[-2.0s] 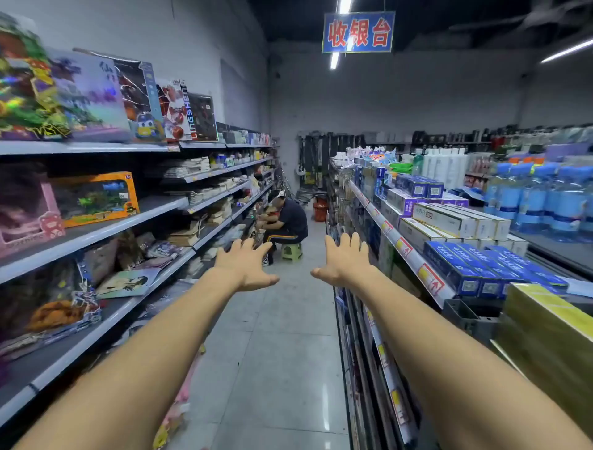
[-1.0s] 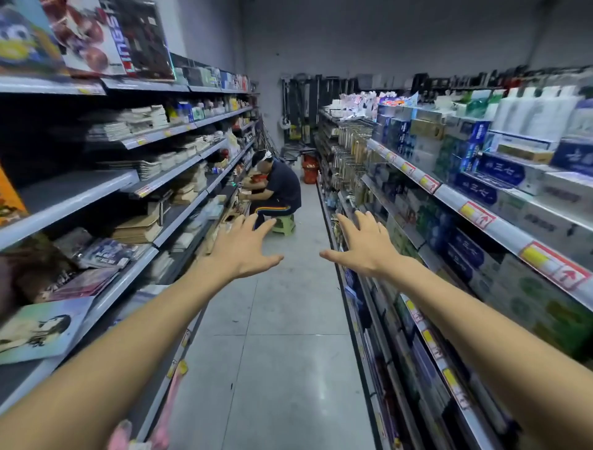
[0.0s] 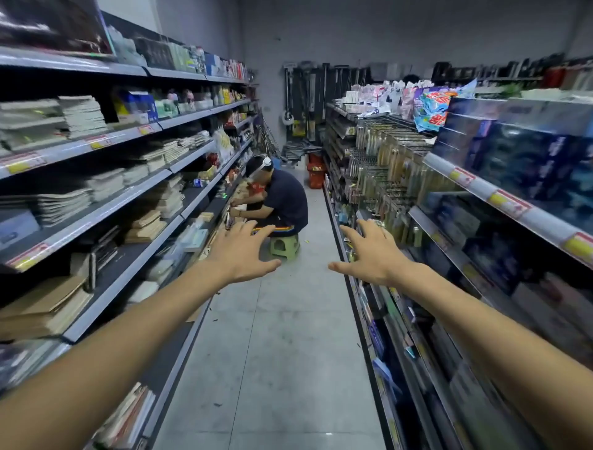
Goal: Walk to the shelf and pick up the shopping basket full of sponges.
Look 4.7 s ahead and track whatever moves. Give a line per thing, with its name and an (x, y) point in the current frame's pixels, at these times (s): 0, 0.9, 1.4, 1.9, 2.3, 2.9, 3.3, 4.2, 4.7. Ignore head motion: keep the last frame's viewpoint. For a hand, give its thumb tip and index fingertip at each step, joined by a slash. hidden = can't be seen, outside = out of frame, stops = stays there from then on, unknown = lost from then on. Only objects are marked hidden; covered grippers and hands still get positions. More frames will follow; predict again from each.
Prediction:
left hand: (280, 260)/(272, 223) (304, 177)/(299, 165) (311, 162)/(307, 153) (305, 144)/(303, 137) (308, 138)/(306, 131) (311, 129)/(308, 123) (306, 122)/(303, 117) (305, 122)/(303, 119) (301, 121)/(301, 121)
right hand: (329, 262)/(343, 225) (325, 175)/(332, 162) (328, 161)/(333, 151) (315, 143)/(320, 135) (317, 136)/(321, 130) (318, 129)/(321, 124) (312, 122)/(315, 117) (310, 124)/(314, 121) (307, 126)/(311, 124)

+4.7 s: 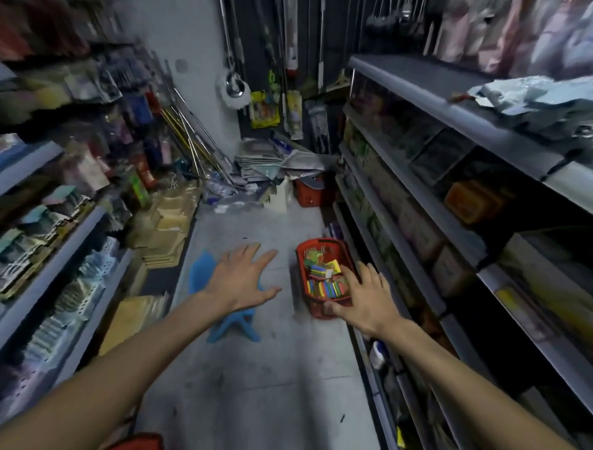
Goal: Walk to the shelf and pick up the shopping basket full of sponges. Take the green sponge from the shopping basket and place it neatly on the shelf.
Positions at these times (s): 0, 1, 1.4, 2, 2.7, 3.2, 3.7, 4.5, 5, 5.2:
green-faced sponge pack: hidden (311, 258) (311, 258) (311, 258) (311, 258) (311, 258) (310, 260) (326, 244) (337, 245) (336, 244)
blue-and-red-faced sponge pack: hidden hidden hidden (340, 285) (340, 285) (340, 285) (339, 283) (337, 262) (339, 252) (336, 254)
left hand: (281, 286)/(275, 247) (306, 191)/(318, 186) (315, 182)/(327, 185) (312, 229)/(326, 230) (314, 255)/(329, 255) (303, 257)/(319, 255) (303, 258)/(317, 254) (323, 240)/(329, 238) (332, 241)/(337, 242) (330, 240)/(337, 241)
right hand: (325, 301)/(344, 263) (323, 206)/(338, 205) (319, 205)/(337, 208) (319, 239)/(334, 243) (322, 254)/(333, 256) (332, 271)/(338, 276) (325, 278)/(343, 279) (330, 257)/(343, 256) (337, 243)/(348, 245) (333, 245)/(348, 248)

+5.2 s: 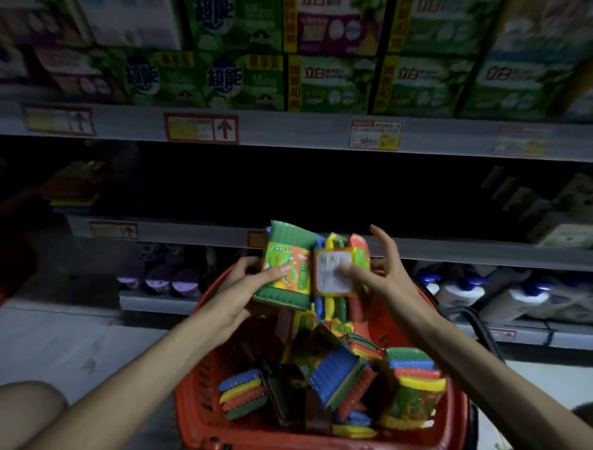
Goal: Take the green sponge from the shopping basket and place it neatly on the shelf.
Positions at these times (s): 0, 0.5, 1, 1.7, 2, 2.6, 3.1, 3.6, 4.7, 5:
green-faced sponge pack: (287, 265) (289, 292) (248, 278) (197, 255) (145, 225) (118, 185) (120, 185) (119, 186) stops
blue-and-red-faced sponge pack: (341, 276) (357, 299) (338, 318) (360, 314) stops
left hand: (291, 270)/(275, 260) (298, 308)/(279, 288) (249, 265)/(229, 246) (190, 225)/(178, 220) (124, 220)/(107, 219) (91, 192)/(82, 198) (85, 206)/(75, 200) (88, 208)/(76, 199) (64, 219)/(44, 215) (66, 219)/(46, 214)
right hand: (344, 266)/(365, 224) (349, 308)/(372, 249) (311, 310)/(333, 266) (204, 268)/(218, 252) (151, 236)/(174, 231) (118, 209)/(140, 198) (122, 198)/(139, 185) (123, 205)/(139, 191) (133, 208)/(129, 208) (135, 209)/(131, 214)

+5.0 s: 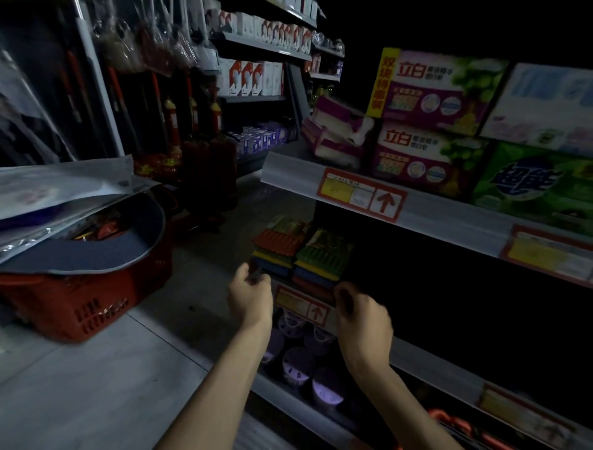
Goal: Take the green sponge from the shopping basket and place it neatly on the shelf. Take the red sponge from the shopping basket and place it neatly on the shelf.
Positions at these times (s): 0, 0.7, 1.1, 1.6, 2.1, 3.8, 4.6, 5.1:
left hand: (261, 276)/(242, 262) (346, 328)/(340, 296) outside outside outside outside outside outside/(571, 449)
right hand: (344, 295)/(337, 300) (382, 333)/(390, 301) outside outside outside outside outside outside

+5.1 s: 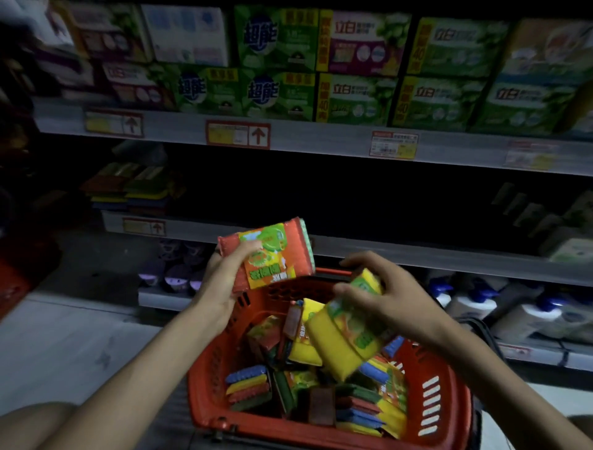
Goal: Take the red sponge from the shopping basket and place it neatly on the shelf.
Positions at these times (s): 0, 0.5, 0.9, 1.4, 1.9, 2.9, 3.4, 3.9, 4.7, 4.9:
red-faced sponge pack: (267, 254) (303, 281) (298, 289) (304, 290) (302, 299) (270, 257) (258, 267) (228, 230) (179, 190) (182, 186)
yellow-faced sponge pack: (350, 325) (334, 352) (336, 366) (347, 359) (357, 363) (365, 340) (310, 338) (262, 312) (175, 277) (179, 270)
left hand: (263, 242)/(256, 237) (285, 305)/(288, 253) (300, 320)/(300, 254) (312, 327)/(306, 268) (314, 335)/(308, 273) (249, 244)/(258, 246) (239, 230)/(242, 245) (226, 256)/(200, 229) (166, 193)/(161, 193) (160, 197)/(156, 190)
right hand: (341, 291)/(343, 265) (316, 322)/(330, 243) (314, 334)/(326, 250) (335, 320)/(331, 259) (342, 321)/(327, 276) (346, 282)/(342, 273) (292, 282)/(292, 269) (251, 259)/(251, 245) (170, 234)/(180, 211) (165, 224)/(196, 200)

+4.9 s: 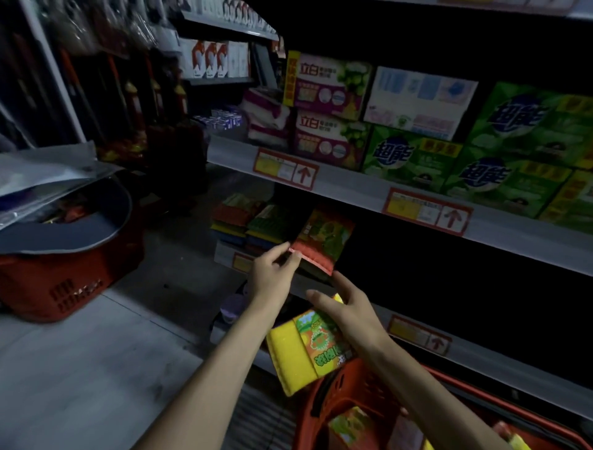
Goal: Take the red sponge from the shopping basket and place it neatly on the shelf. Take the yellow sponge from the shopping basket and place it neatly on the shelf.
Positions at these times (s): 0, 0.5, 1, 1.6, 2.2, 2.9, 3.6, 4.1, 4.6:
red-faced sponge pack: (322, 242) (310, 242) stops
yellow-faced sponge pack: (310, 346) (310, 328) (311, 323) (312, 326) (342, 320) (375, 294) (373, 268) (357, 250) (349, 255)
left hand: (298, 249)/(290, 239) (291, 256)/(276, 243) (285, 254)/(271, 244) (281, 253)/(268, 242) (313, 263)/(312, 267) (358, 290)/(351, 286) (364, 275)/(344, 271) (338, 264)/(318, 250) (331, 267)/(312, 249)
right hand: (306, 286)/(329, 259) (300, 277)/(307, 267) (299, 273)/(309, 262) (303, 270)/(317, 258) (347, 268)/(345, 268) (424, 271)/(402, 282) (380, 289)/(385, 287) (359, 284)/(377, 271) (357, 277)/(371, 261)

